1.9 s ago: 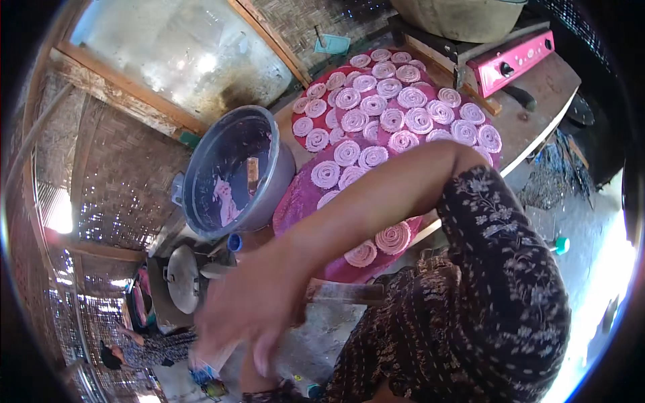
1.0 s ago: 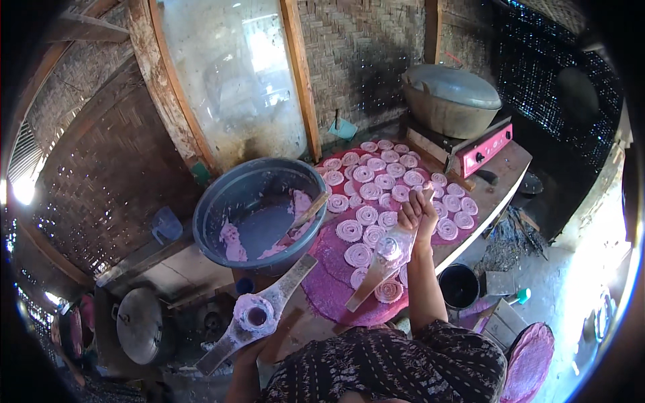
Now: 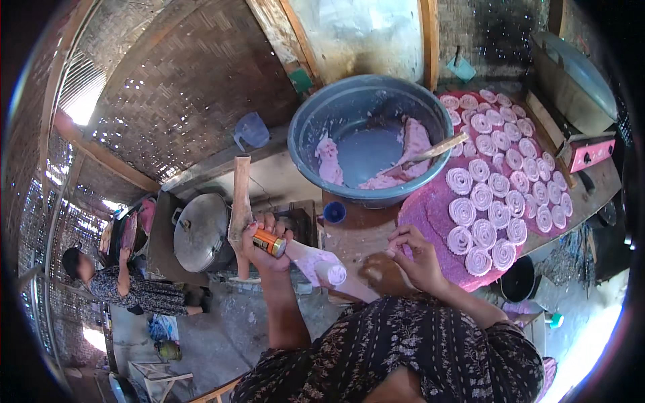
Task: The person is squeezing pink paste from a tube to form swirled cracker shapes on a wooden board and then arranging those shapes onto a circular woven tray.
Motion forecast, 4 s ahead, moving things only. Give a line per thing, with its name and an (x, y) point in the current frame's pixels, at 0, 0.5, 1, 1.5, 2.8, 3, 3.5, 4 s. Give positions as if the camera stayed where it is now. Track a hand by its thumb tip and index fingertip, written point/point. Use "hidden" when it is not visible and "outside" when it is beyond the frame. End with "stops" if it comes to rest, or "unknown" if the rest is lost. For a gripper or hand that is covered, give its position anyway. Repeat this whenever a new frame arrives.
wooden press handle with orange tube: (248, 230) (262, 216) (267, 218) (270, 218) (272, 217) (236, 199) (265, 194) (292, 170)
wooden plunger with white piston: (322, 267) (333, 257) (336, 260) (337, 261) (336, 260) (296, 245) (297, 249) (322, 228)
wooden spatula: (425, 155) (425, 155) (425, 155) (425, 155) (425, 155) (413, 163) (367, 135) (361, 156)
left hand: (252, 226)/(261, 230) (268, 212)/(276, 217) (274, 214)/(280, 219) (276, 213)/(283, 220) (279, 213)/(285, 216) (251, 206)/(250, 199) (276, 200)/(273, 194) (305, 174)/(304, 179)
right hand: (389, 256)/(391, 250) (386, 265)/(378, 256) (382, 273)/(362, 265) (380, 279)/(363, 266) (400, 195)/(392, 171) (425, 156)/(425, 147) (403, 124)/(391, 127) (375, 158)/(365, 157)

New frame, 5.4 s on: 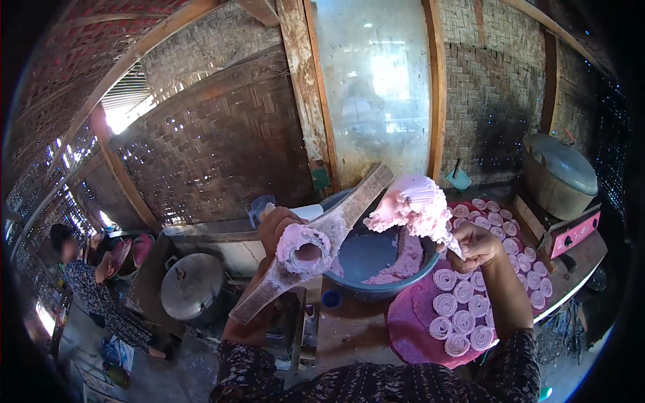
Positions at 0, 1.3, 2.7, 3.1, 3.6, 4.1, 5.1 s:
wooden press handle with orange tube: (305, 251) (328, 215) (329, 201) (319, 189) (311, 198) (246, 205) (381, 359)
wooden plunger with white piston: hidden (254, 233) (272, 235) (266, 228) (255, 231) (327, 275) (414, 362)
wooden spatula: (428, 222) (388, 208) (353, 205) (356, 206) (329, 215) (418, 243) (418, 243)
left hand: (319, 232)/(300, 228) (337, 209)/(329, 193) (344, 198)/(338, 183) (331, 184)/(320, 174) (319, 192)/(308, 184) (268, 213)/(271, 212) (403, 389)/(422, 364)
right hand: (465, 251)/(436, 253) (424, 213)/(409, 196) (378, 240)/(372, 215) (384, 243)/(378, 220) (369, 246)/(359, 228) (372, 253)/(348, 254) (420, 396)/(418, 340)

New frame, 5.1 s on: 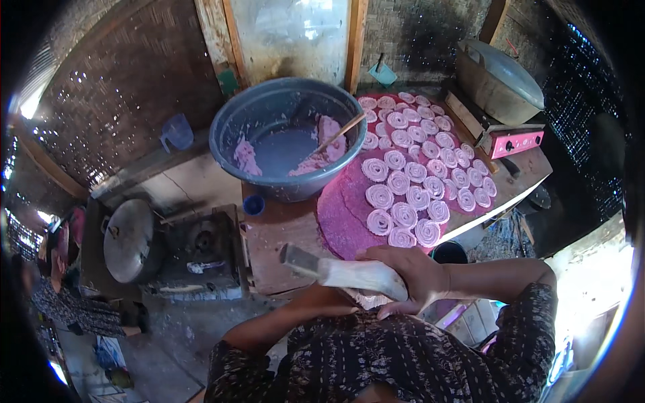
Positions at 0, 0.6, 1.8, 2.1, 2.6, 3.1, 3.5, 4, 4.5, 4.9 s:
wooden press handle with orange tube: (328, 277) (397, 267) (426, 207) (438, 223) (387, 210) (359, 231) (371, 231) (363, 224) (369, 230) (367, 235)
wooden plunger with white piston: (365, 278) (455, 263) (456, 193) (444, 169) (396, 176) (363, 209) (376, 208) (368, 203) (379, 208) (373, 206)
left hand: (362, 310)/(377, 278) (389, 279)/(393, 254) (381, 212)/(357, 193) (349, 165)/(409, 107) (266, 177)/(313, 148) (265, 224)/(285, 216) (262, 227)/(284, 215) (255, 216)/(280, 205) (277, 214)/(289, 213) (257, 231)/(267, 225)
right hand: (384, 320)/(364, 251) (471, 287)/(430, 272) (490, 236)/(457, 224) (484, 218)/(442, 230) (445, 178)/(428, 191) (398, 210)/(398, 216) (417, 209)/(417, 213) (408, 209)/(410, 209) (402, 186)/(394, 220) (396, 222)/(374, 241)

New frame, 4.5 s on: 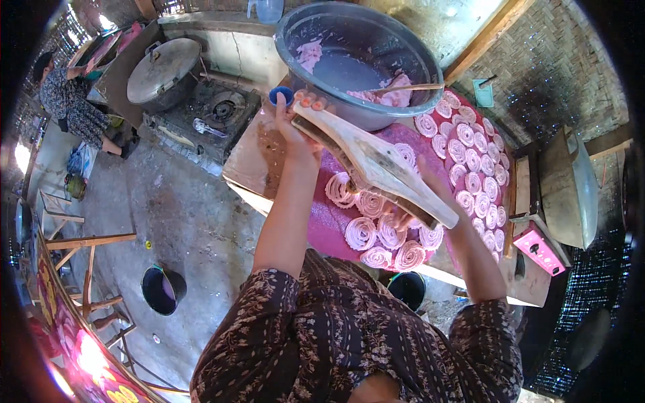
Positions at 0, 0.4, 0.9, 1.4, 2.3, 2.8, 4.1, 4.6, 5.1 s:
wooden press handle with orange tube: (355, 176) (348, 174) (249, 219) (249, 168) (252, 120) (292, 118) hidden hidden hidden
wooden plunger with white piston: (381, 164) (376, 153) (269, 202) (224, 221) (253, 98) (302, 96) hidden hidden hidden
round reddish-pink mesh sheet: hidden hidden hidden hidden (376, 398) (376, 398) (377, 397) (373, 402) outside
left hand: (282, 94)/(294, 100) (251, 90)/(262, 88) (120, 138)/(133, 170) (94, 172)/(113, 198) (216, 101)/(210, 95) (333, 195)/(334, 180) (487, 342)/(500, 338) (355, 309)/(361, 298) (355, 336)/(358, 325)
right hand: (419, 163)/(386, 190) (387, 187)/(351, 191) (359, 180)/(356, 180) (366, 157)/(371, 157) (337, 236)/(334, 233) (366, 258)/(364, 254) (332, 386)/(320, 380) (341, 394)/(331, 394) (350, 398)/(340, 399)

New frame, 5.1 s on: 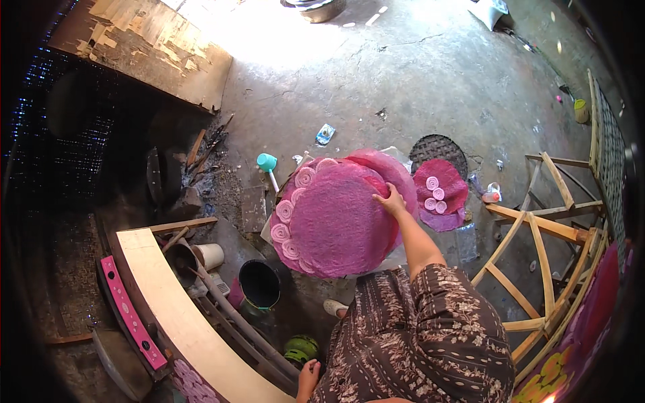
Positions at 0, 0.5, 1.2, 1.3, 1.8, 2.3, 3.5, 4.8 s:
round reddish-pink mesh sheet: (341, 219) (332, 238) (397, 214) (376, 217) (335, 231) (252, 255) (175, 329) (156, 266)
round purple-pink mesh sheet: hidden (355, 207) (355, 207) (347, 226) (342, 230) (262, 257) (178, 331) (157, 269)
pink mesh sheet with swirled crackers: (286, 214) (286, 214) (286, 214) (286, 214) (286, 214) (339, 211) (358, 215) (305, 271)
left hand: (319, 363)/(314, 361) (316, 323)/(314, 319) (308, 245)/(301, 247) (308, 241)/(303, 242) (283, 244)/(303, 237) (239, 279)/(232, 272) (167, 341)/(159, 335) (160, 293)/(159, 289)
right hand: (373, 198)/(389, 184) (364, 225)/(357, 219) (442, 201)/(439, 195) (424, 203)/(420, 193) (381, 222)/(388, 210) (387, 200)/(383, 207) (412, 197)/(414, 193) (360, 259)/(362, 252)

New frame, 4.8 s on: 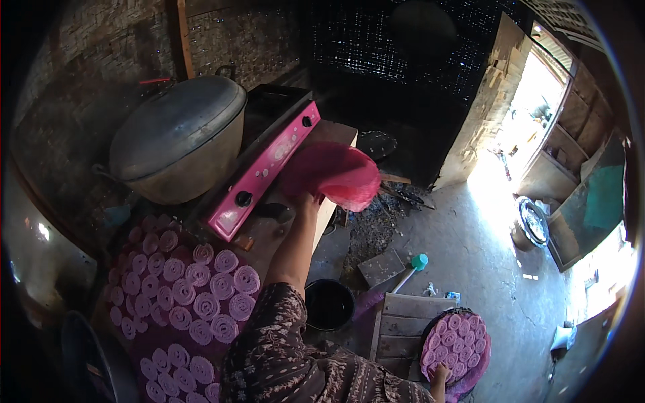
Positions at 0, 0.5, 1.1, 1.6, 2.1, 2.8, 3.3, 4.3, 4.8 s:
round reddish-pink mesh sheet: (333, 175) (316, 172) (323, 159) stops
round purple-pink mesh sheet: (329, 175) (314, 171) hidden hidden hidden hidden hidden hidden hidden
pink mesh sheet with swirled crackers: (456, 345) (452, 344) (461, 328) (471, 323) (465, 326) (460, 324) (490, 332) hidden hidden
left hand: (304, 185)/(302, 180) (278, 178)/(272, 181) (349, 206)/(345, 192) (436, 297)/(437, 291) (444, 295)/(447, 289) (450, 293)/(448, 288) (486, 301)/(486, 298) outside (433, 376)/(430, 374)
right hand: (438, 366)/(439, 364) (432, 373)/(434, 371) (423, 366)/(423, 366) (444, 364)/(442, 363) (441, 359)/(440, 363) (444, 353)/(443, 353) (473, 349)/(473, 348) unknown

